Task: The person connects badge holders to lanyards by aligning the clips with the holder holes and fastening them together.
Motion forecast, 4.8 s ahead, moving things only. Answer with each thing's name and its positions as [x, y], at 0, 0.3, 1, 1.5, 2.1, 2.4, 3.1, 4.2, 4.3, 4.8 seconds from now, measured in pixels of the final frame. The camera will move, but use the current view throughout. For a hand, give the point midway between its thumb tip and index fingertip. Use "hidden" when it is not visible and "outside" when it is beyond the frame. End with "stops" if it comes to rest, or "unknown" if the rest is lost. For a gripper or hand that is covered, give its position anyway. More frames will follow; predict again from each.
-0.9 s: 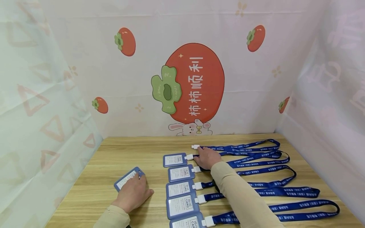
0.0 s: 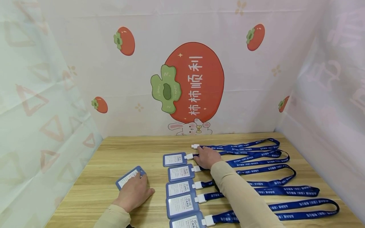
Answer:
blue ID badge holder: [131, 179] [131, 179] [131, 179] [130, 179] [129, 179] [129, 178] [133, 171] [137, 168] stops
left hand: [145, 184] [145, 184] [145, 183] [145, 184] [144, 184] [144, 183] [147, 178] [149, 174] stops

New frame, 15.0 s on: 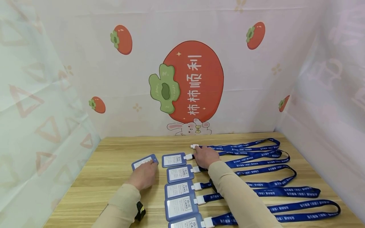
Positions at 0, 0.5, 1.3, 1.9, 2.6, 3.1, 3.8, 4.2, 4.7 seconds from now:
blue ID badge holder: [145, 163] [146, 160] [149, 154] [156, 152] [161, 151] [167, 151] [172, 151] stops
blue lanyard with white clip: [237, 146] [237, 146] [237, 146] [237, 146] [233, 147] stops
left hand: [152, 169] [152, 164] [153, 157] [159, 156] [165, 155] [171, 155] [176, 155] [176, 155] unknown
right hand: [192, 151] [192, 151] [192, 152] [191, 152] [188, 153] [187, 154] stops

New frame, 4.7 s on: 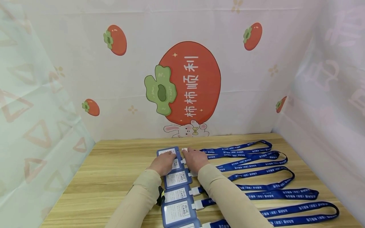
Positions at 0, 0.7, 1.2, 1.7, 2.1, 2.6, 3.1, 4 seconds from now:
right hand: [181, 157] [182, 158] [184, 156] [182, 155] [182, 154] [182, 155] [184, 156] [188, 152]

